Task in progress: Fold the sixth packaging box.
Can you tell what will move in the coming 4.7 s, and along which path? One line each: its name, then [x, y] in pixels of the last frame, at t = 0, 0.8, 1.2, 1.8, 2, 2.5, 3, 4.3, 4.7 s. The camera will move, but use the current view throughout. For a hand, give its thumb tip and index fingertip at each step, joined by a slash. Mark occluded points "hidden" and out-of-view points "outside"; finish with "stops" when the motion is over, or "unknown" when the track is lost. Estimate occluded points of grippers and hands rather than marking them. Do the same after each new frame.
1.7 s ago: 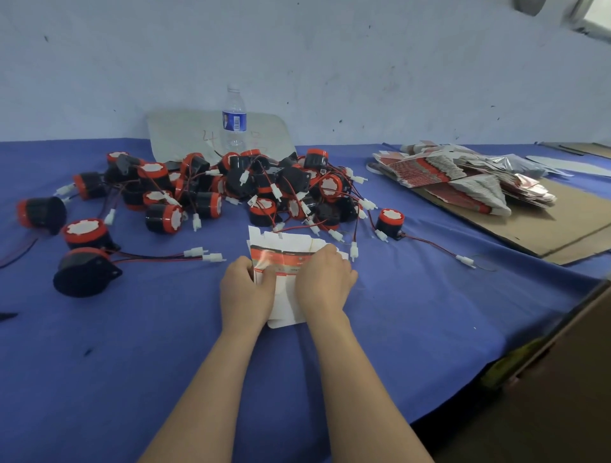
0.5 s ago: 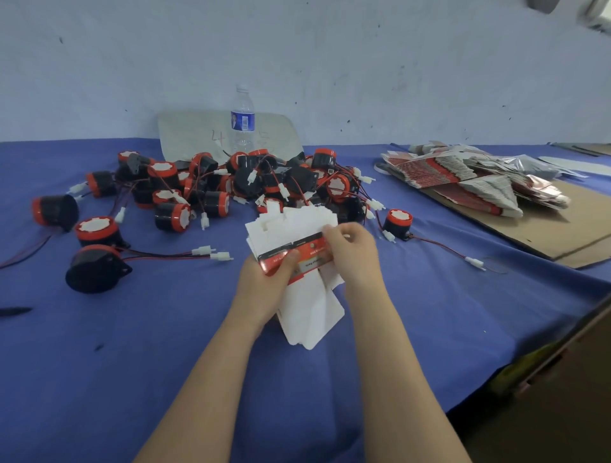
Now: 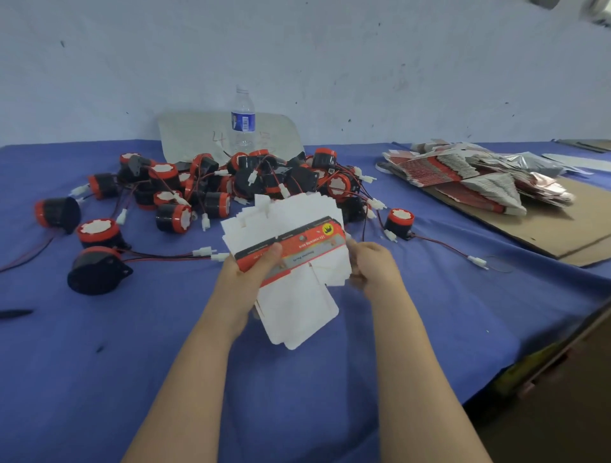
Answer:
stack of flat red and white cartons: [291, 263] [311, 289] [286, 262] [268, 250] [246, 250] [300, 283] [298, 321] [333, 280] [333, 280]
red and white packaging box: hidden hidden hidden hidden hidden hidden hidden [329, 219] [223, 215]
left hand: [280, 242]/[274, 232] [292, 272]/[302, 264] [262, 245]/[278, 244] [223, 236]/[240, 232] [222, 240]/[239, 233] [278, 256]/[291, 259] [276, 282]/[291, 295] [316, 213]/[299, 208] [243, 221]/[199, 202]
right hand: [350, 244]/[352, 255] [353, 226]/[356, 232] [327, 246]/[314, 244] [360, 244]/[357, 238] [368, 233]/[356, 232] [341, 247]/[342, 261] [376, 232]/[369, 242] [372, 208]/[365, 201] [251, 207]/[252, 201]

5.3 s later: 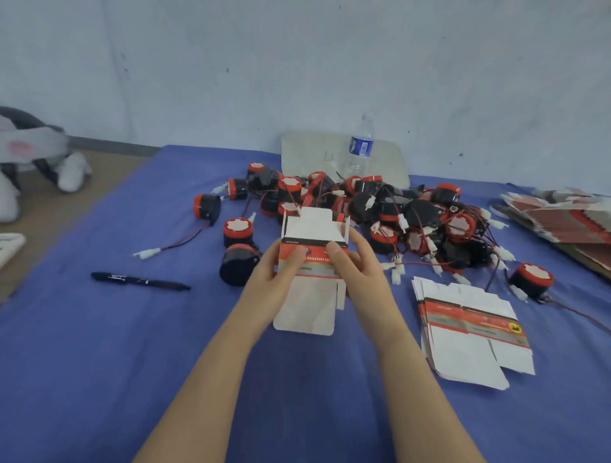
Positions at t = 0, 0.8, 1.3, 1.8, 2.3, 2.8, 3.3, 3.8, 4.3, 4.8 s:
red and white packaging box: [313, 264] [325, 289] [318, 295] [315, 288] [319, 254] [320, 262] [323, 270] [297, 275] [315, 281] [324, 270]
left hand: [303, 243]/[308, 233] [311, 265]/[315, 255] [307, 263]/[316, 264] [309, 260]/[296, 261] [308, 258]/[307, 227] [305, 255]/[294, 227] [315, 274]/[302, 244] [286, 276]/[278, 249] [299, 280]/[298, 244] [305, 273]/[316, 251]
right hand: [326, 247]/[335, 226] [343, 253]/[323, 261] [337, 252]/[327, 247] [333, 255]/[319, 267] [331, 255]/[336, 224] [354, 246]/[336, 229] [340, 272]/[331, 256] [321, 266]/[316, 255] [312, 285]/[324, 255] [337, 268]/[341, 241]

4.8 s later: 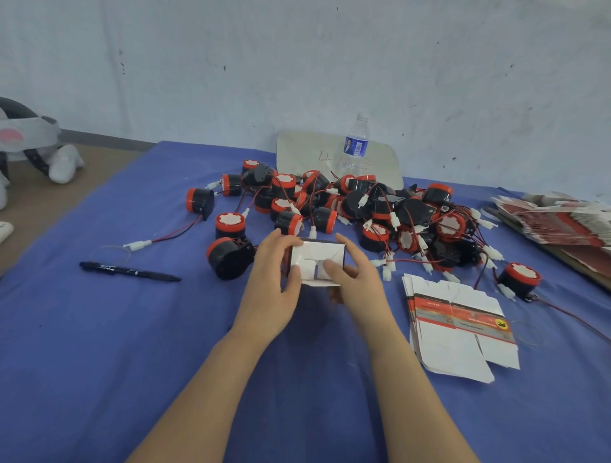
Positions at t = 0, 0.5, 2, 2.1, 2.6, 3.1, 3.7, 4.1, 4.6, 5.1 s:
red and white packaging box: [315, 263] [307, 261] [296, 233] [294, 238] [298, 251] [302, 264] [304, 277] [301, 282] [304, 280] [305, 285]
left hand: [296, 265]/[307, 243] [305, 262]/[301, 271] [286, 233]/[278, 229] [272, 227]/[299, 228] [272, 238]/[303, 239] [285, 239]/[285, 230] [287, 268]/[281, 244] [277, 276]/[280, 248] [278, 231]/[296, 244] [281, 246]/[288, 236]
right hand: [328, 261]/[333, 235] [330, 249]/[325, 236] [283, 257]/[304, 212] [272, 266]/[316, 212] [267, 272]/[274, 275] [278, 289]/[268, 288] [326, 256]/[320, 255] [311, 283]/[310, 254] [327, 237]/[315, 247] [320, 250]/[316, 243]

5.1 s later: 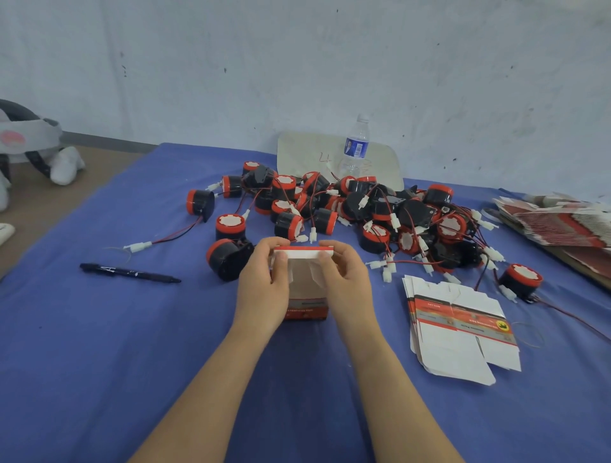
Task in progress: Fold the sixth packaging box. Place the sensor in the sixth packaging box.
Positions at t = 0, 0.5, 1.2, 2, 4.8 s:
red and white packaging box: [305, 286] [303, 282] [302, 289] [300, 288] [338, 292]
round black and red wired sensor: [227, 259] [227, 259] [227, 259] [227, 259] [257, 192]
left hand: [281, 247]/[288, 237] [298, 256]/[284, 224] [257, 261]/[256, 237] [265, 264]/[282, 252] [304, 304]/[286, 279]
right hand: [320, 251]/[316, 244] [302, 265]/[317, 235] [340, 273]/[339, 257] [331, 275]/[313, 252] [235, 189]/[265, 163]

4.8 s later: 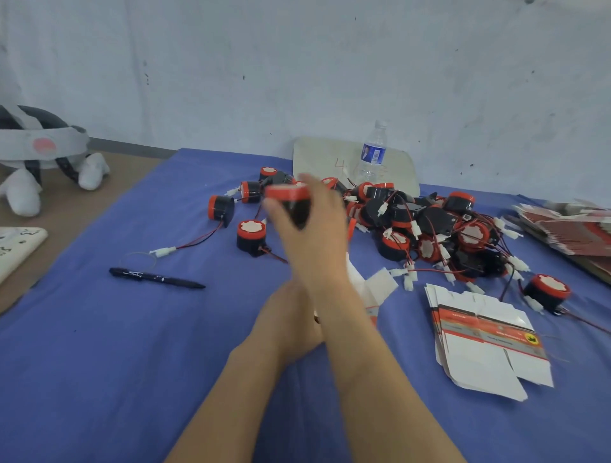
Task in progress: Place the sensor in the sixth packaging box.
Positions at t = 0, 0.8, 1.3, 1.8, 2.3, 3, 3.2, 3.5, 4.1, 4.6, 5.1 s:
red and white packaging box: [361, 301] [320, 286] stops
round black and red wired sensor: [289, 202] [320, 288] stops
left hand: [327, 313]/[307, 286] [338, 308]/[317, 267] [321, 277]/[312, 270] [322, 280]/[310, 272] [320, 277]/[305, 267] [320, 279]/[309, 272] [323, 277]/[309, 273] [327, 280]/[308, 278] [333, 276]/[309, 275] [336, 277]/[308, 274] [326, 272]/[308, 273]
right hand: [264, 199]/[293, 172] [326, 275]/[334, 287] [345, 267]/[340, 285] [355, 225]/[347, 219] [341, 260]/[333, 249] [364, 269]/[343, 279] [355, 277]/[337, 288] [363, 269]/[348, 257] [346, 269]/[343, 252] [346, 268]/[337, 262] [337, 286]/[336, 289]

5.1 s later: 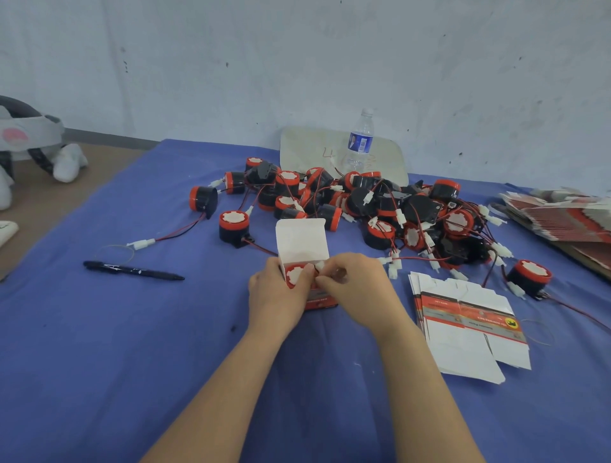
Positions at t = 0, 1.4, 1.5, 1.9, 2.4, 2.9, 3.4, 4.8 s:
left hand: [308, 261]/[290, 262] [307, 266]/[290, 263] [307, 266]/[290, 262] [306, 267]/[291, 262] [317, 267]/[291, 260] [309, 266]/[271, 248] [284, 265]/[277, 241] [290, 264]/[303, 258]
right hand: [319, 275]/[318, 278] [319, 264]/[321, 278] [319, 264]/[317, 274] [330, 266]/[333, 260] [330, 271]/[352, 254] [313, 265]/[311, 261] [317, 277]/[348, 225] [317, 268]/[306, 257]

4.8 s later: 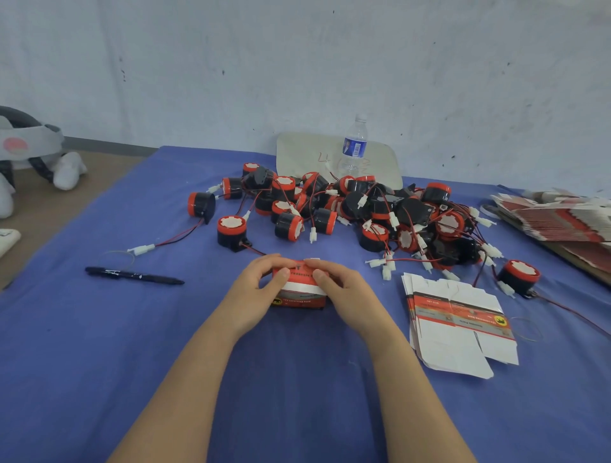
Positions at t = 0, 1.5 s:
right hand: [313, 270]/[302, 260] [318, 285]/[307, 265]

